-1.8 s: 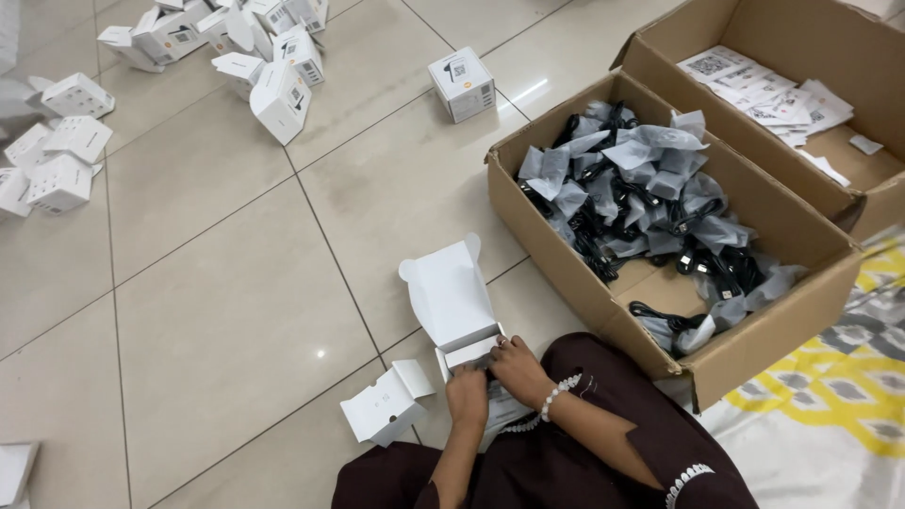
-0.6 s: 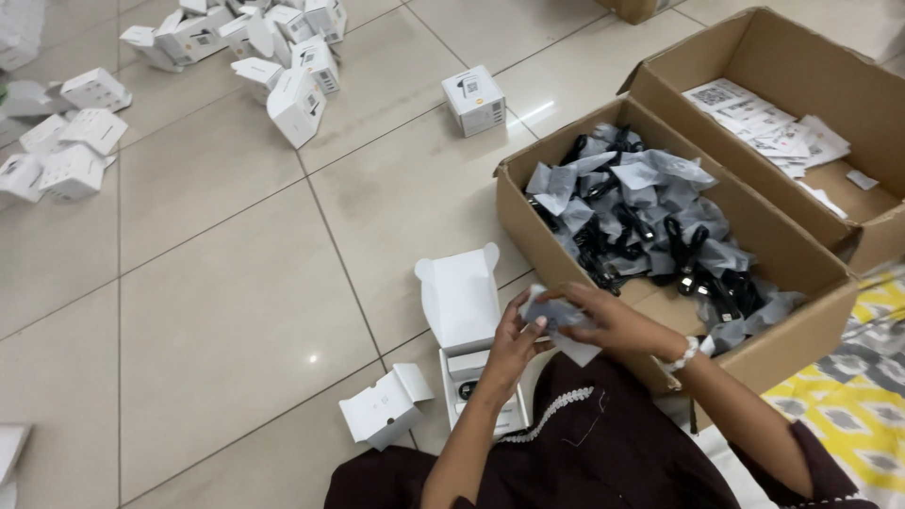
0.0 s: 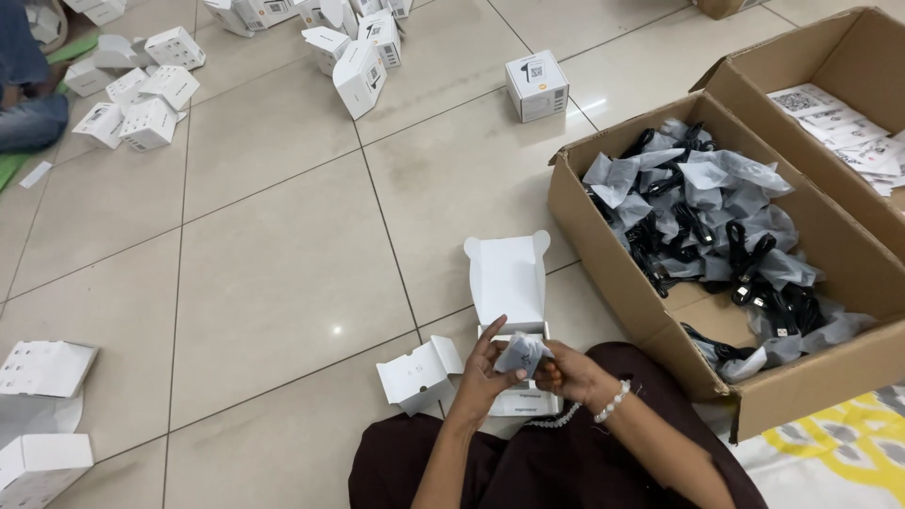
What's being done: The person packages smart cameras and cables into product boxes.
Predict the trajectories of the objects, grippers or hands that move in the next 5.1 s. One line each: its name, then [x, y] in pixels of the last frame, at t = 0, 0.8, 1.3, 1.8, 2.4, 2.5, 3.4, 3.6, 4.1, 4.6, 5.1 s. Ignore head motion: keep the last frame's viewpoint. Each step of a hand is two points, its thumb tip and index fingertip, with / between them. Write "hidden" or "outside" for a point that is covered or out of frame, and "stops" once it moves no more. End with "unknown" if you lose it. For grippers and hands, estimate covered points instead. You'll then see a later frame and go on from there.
white cardboard camera insert: [419, 375] [419, 375] [419, 375] [419, 375] [419, 375] [419, 375] [420, 377] [418, 378] [513, 352] [517, 352] [506, 350]
plastic-wrapped power adapter: [522, 353] [528, 381] [512, 366] [514, 361] [511, 362] [510, 362] [518, 355] [518, 355] hidden hidden hidden
left hand: [524, 369]/[504, 322] [496, 400]/[493, 369] [498, 384]/[491, 369] [502, 386]/[491, 372] [503, 384]/[496, 384] [504, 383]/[496, 385] [397, 422]/[357, 352] [399, 414]/[380, 359] [485, 384]/[472, 323] [485, 383]/[479, 322] [494, 384]/[462, 304]
right hand: [536, 326]/[530, 328] [528, 397]/[528, 364] [520, 382]/[514, 353] [521, 381]/[518, 348] [522, 365]/[515, 344] [523, 363]/[513, 344] [465, 376]/[442, 329] [452, 378]/[429, 330] [559, 371]/[546, 315] [562, 368]/[547, 313] [527, 386]/[532, 295]

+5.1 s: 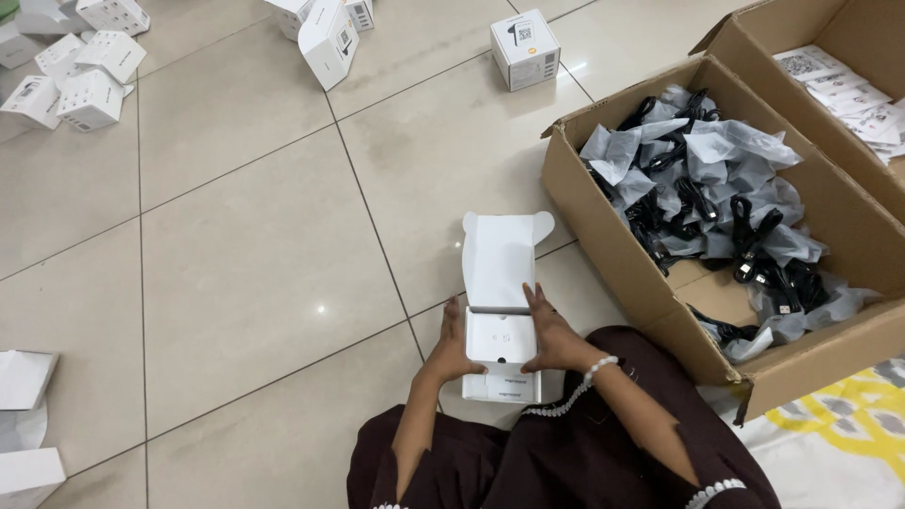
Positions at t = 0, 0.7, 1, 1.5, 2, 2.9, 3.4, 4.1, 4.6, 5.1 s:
white camera product box: [502, 344] [493, 335] [503, 346] [504, 343] [502, 342] [500, 350] [495, 344] [511, 364] [519, 364] [522, 374]
left hand: [488, 375]/[452, 294] [458, 316]/[445, 295] [476, 353]/[481, 347] [480, 360]/[477, 347] [484, 361]/[477, 353] [431, 391]/[384, 344] [488, 415]/[474, 355] [476, 355]/[466, 343] [493, 365]/[481, 340] [498, 389]/[485, 369]
right hand: [523, 377]/[526, 282] [511, 290]/[512, 267] [534, 342]/[527, 331] [536, 344]/[535, 338] [534, 347]/[530, 339] [560, 378]/[521, 318] [541, 399]/[520, 332] [536, 331]/[528, 314] [549, 354]/[536, 312] [547, 374]/[550, 326]

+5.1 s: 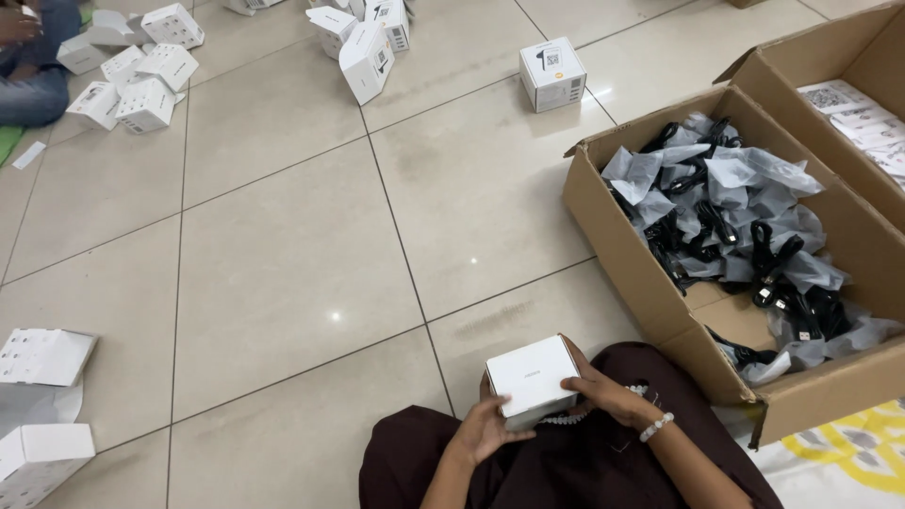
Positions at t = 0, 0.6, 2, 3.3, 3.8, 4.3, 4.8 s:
white camera product box: [532, 380] [789, 373] hidden hidden hidden hidden hidden
white camera product box: [553, 75] [553, 75] [553, 75] [553, 75] [494, 342] [496, 328] [500, 338]
left hand: [507, 392]/[496, 374] [769, 442]/[706, 353] [512, 288]/[512, 275] [466, 334]/[438, 310] [465, 357]/[444, 342] [469, 335]/[454, 337] [460, 337]/[470, 333]
right hand: [556, 381]/[561, 336] [829, 424]/[898, 400] [528, 251]/[525, 239] [575, 321]/[589, 301] [533, 342]/[536, 338] [508, 367]/[518, 369] [522, 379]/[527, 359]

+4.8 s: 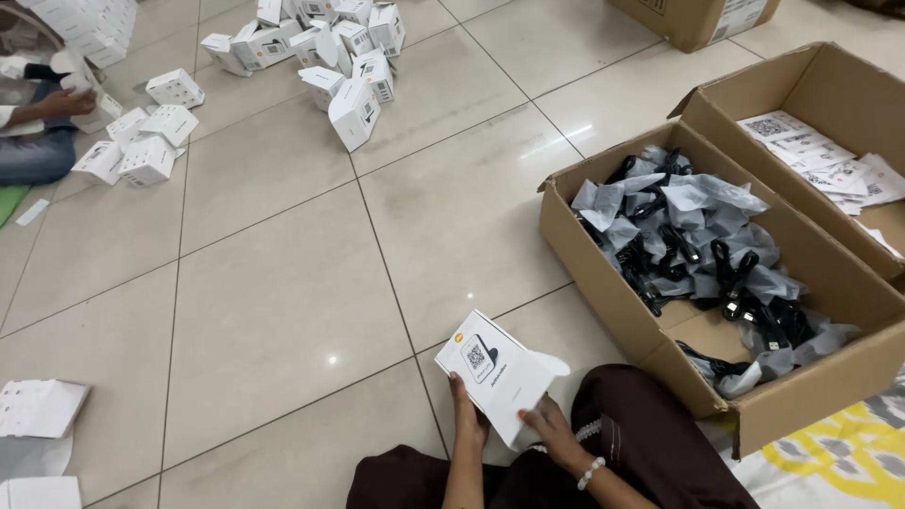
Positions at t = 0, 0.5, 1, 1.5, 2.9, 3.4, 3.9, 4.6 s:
white camera product box: [491, 370] [536, 382] [515, 375] stops
white cardboard camera insert: hidden hidden [515, 379] [514, 370] [433, 398] stops
coiled black USB cable: hidden hidden hidden hidden [727, 270] [537, 338] [542, 375] [516, 375]
left hand: [450, 372]/[462, 367] [494, 385]/[480, 378] [481, 387]/[472, 369] [484, 383]/[477, 371] [688, 347]/[683, 331] [524, 353]/[522, 332] [544, 364]/[546, 344] [620, 339]/[617, 319]
right hand: [514, 412]/[519, 390] [525, 414]/[524, 388] [505, 311]/[504, 294] [530, 391]/[513, 338] [724, 269]/[715, 243] [554, 336]/[558, 324] [577, 329]/[579, 317] [718, 279]/[738, 264]

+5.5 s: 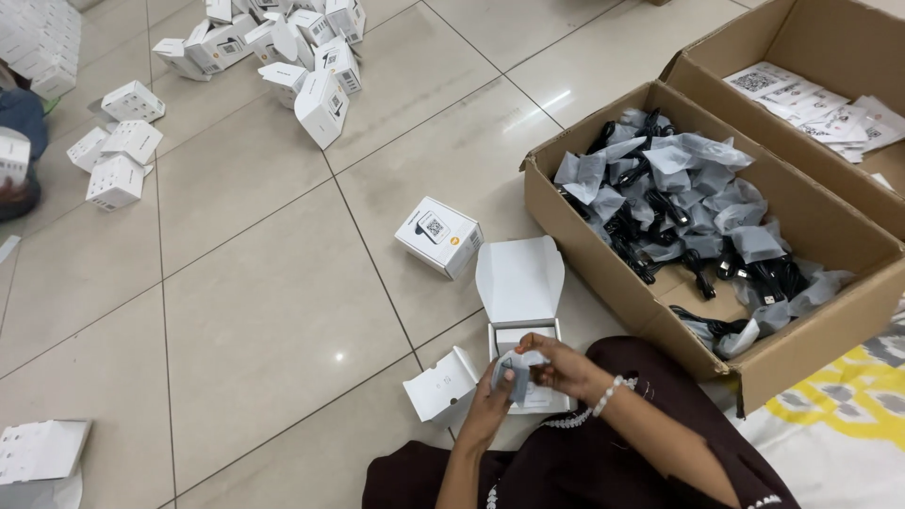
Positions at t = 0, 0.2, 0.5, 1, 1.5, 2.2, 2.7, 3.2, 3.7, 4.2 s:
white cardboard camera insert: [441, 386] [441, 386] [441, 386] [441, 386] [441, 386] [441, 386] [441, 386] [441, 386] [451, 391] [474, 371]
plastic-wrapped power adapter: [515, 372] [509, 370] [519, 372] [538, 370] [520, 361] [518, 357] [515, 357] [515, 357] [518, 356] [522, 355]
left hand: [515, 373]/[523, 364] [497, 362]/[501, 355] [508, 365]/[510, 364] [510, 381]/[513, 368] [510, 377]/[509, 370] [511, 373]/[511, 366] [508, 373]/[505, 358] [508, 373]/[503, 353] [467, 420]/[410, 380] [448, 407]/[418, 348]
right hand: [521, 356]/[520, 354] [521, 382]/[515, 375] [527, 395]/[522, 349] [542, 388]/[543, 353] [533, 371]/[525, 349] [529, 367]/[519, 339] [533, 361]/[519, 342] [528, 360]/[513, 335] [486, 386]/[464, 336] [511, 384]/[490, 294]

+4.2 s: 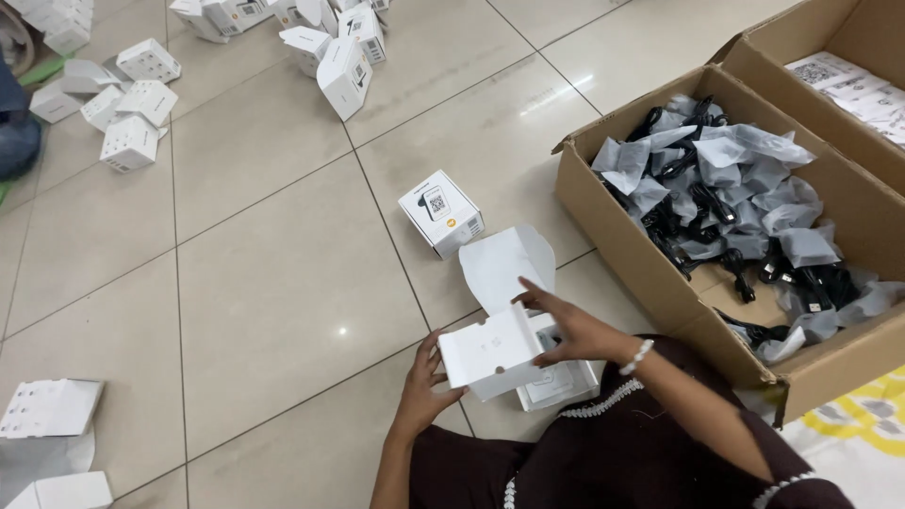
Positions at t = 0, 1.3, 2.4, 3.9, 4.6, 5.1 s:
white camera product box: [543, 349] [545, 344] [544, 348] [538, 334] [519, 366] [516, 360]
white cardboard camera insert: [491, 352] [543, 350] [544, 349] hidden hidden hidden
left hand: [466, 387]/[437, 325] [522, 381]/[497, 304] [533, 324]/[454, 308] [543, 378]/[501, 330] [476, 351]/[475, 337] [475, 350]/[475, 332]
right hand: [535, 368]/[518, 275] [571, 377]/[564, 282] [547, 283]/[582, 264] [578, 365]/[556, 310] [553, 346]/[545, 326] [543, 340]/[542, 320]

